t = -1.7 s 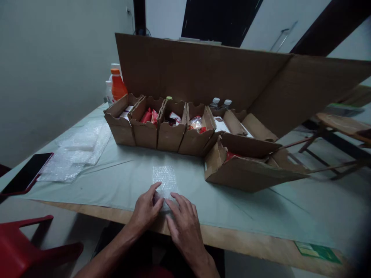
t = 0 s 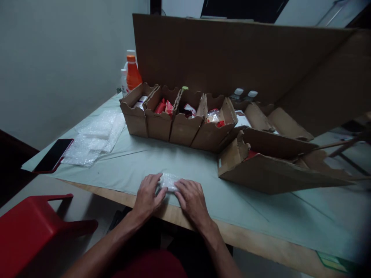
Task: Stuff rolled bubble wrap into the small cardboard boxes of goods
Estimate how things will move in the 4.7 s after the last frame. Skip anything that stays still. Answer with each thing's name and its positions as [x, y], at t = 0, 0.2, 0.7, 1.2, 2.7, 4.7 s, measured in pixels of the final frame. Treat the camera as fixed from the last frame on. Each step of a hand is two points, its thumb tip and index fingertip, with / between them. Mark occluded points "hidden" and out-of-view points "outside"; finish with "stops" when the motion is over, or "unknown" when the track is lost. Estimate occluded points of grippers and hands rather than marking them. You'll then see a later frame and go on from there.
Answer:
bubble wrap strip: [169, 182] [171, 188] [182, 223] [212, 233] [251, 169] hidden
small cardboard box of red and pink packets: [274, 164] [274, 164] [274, 164] [274, 164] [284, 169] [246, 175]
left hand: [164, 187]/[163, 176] [162, 193]/[159, 180] [180, 222]/[179, 189] [207, 236]/[211, 219] [254, 170]/[266, 172] [203, 197]/[201, 170]
right hand: [178, 192]/[174, 186] [178, 192]/[174, 187] [183, 216]/[182, 205] [225, 235]/[221, 231] [260, 168]/[255, 168] unknown

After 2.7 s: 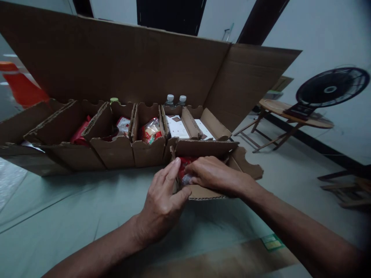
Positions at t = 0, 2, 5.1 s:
small cardboard box of red and pink packets: [212, 170] [163, 218] [246, 152]
left hand: [181, 188]/[190, 189] [109, 276]/[107, 223] [202, 239]/[208, 219]

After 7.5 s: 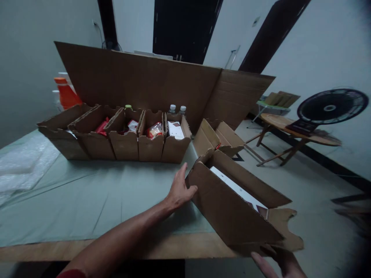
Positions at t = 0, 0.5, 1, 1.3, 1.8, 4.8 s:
small cardboard box with white carton: [239, 202] [171, 169] [166, 161] [165, 162] [159, 159] [152, 158]
long bubble wrap strip: [20, 158] [20, 158] [20, 158] [20, 158] [20, 158] [53, 193]
left hand: [195, 188]/[189, 167] [146, 183]/[138, 166] [129, 182]/[129, 172] [129, 178]/[129, 172] [123, 178]/[126, 173] [17, 185]/[36, 182]
right hand: [253, 246]/[259, 230] [180, 190]/[182, 185] [170, 184]/[176, 181] [172, 183]/[175, 182] [175, 184]/[175, 175] [166, 195]/[169, 184]

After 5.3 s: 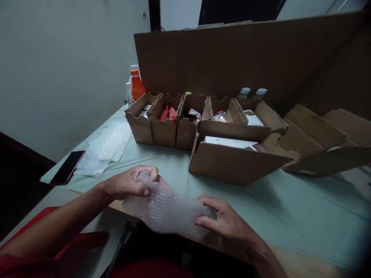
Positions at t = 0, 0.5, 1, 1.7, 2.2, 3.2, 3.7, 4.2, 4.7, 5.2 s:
long bubble wrap strip: [169, 211] [197, 192] [200, 195] [200, 195] [204, 202] [208, 202] [178, 207] [162, 185] [167, 176] [162, 179]
left hand: [152, 195]/[147, 184] [162, 203]/[178, 196] [195, 196]/[180, 194] [167, 178]/[161, 183] [161, 182]/[157, 181] [171, 181]/[174, 174] [153, 204]/[168, 196] [143, 205]/[146, 207] [149, 190]/[153, 182] [145, 198]/[153, 192]
right hand: [194, 218]/[193, 214] [251, 227]/[237, 215] [225, 193]/[229, 192] [242, 198]/[243, 197] [269, 212]/[273, 205] [253, 209]/[259, 206] [230, 204]/[221, 198] [191, 208]/[182, 186] [175, 199]/[176, 187] [166, 197]/[161, 196]

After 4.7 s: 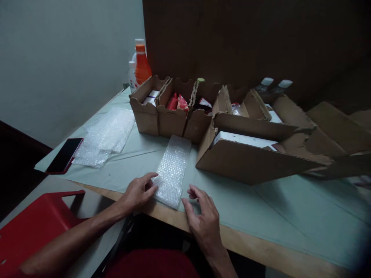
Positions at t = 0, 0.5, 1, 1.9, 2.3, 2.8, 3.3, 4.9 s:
small cardboard box with white carton: [252, 151] [252, 151] [252, 151] [252, 151] [252, 151] [252, 151] [248, 152] [246, 155]
long bubble wrap strip: [173, 171] [169, 175] [170, 173] [168, 179] [170, 184] [194, 208] [326, 142] [215, 143]
left hand: [154, 186]/[158, 176] [152, 195]/[160, 189] [156, 194]/[163, 184] [159, 181]/[162, 173] [159, 185]/[160, 174] [181, 212]/[193, 209] [222, 148]/[225, 146] [218, 165]/[205, 138]
right hand: [184, 197]/[186, 185] [173, 194]/[168, 193] [174, 195]/[168, 189] [172, 197]/[170, 185] [174, 186]/[170, 182] [195, 212]/[192, 204] [354, 146]/[341, 146] [280, 172]/[284, 164]

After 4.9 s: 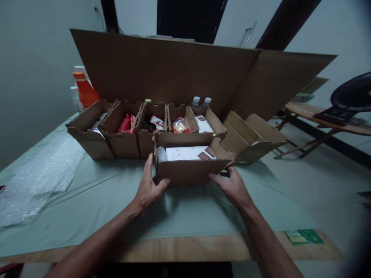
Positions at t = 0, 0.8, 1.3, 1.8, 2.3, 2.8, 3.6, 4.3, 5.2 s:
small cardboard box with white carton: [190, 159] [231, 191] [235, 183] [247, 175] [259, 171] [249, 149] [238, 139] stops
long bubble wrap strip: [162, 155] [175, 184] [212, 192] [243, 186] [251, 182] hidden hidden hidden hidden
small cardboard box with white carton: [206, 123] [206, 123] [206, 123] [206, 123] [206, 123] [206, 123] [206, 123] [207, 134] [203, 209]
left hand: [167, 176]/[153, 152] [188, 211]/[170, 173] [222, 247]/[202, 196] [245, 260]/[246, 210] [264, 257]/[263, 210] [251, 207]/[250, 176] [200, 208]/[209, 196] [163, 202]/[168, 197] unknown
right hand: [209, 170]/[214, 161] [243, 207]/[249, 194] [254, 188]/[254, 168] [275, 160]/[258, 147] unknown

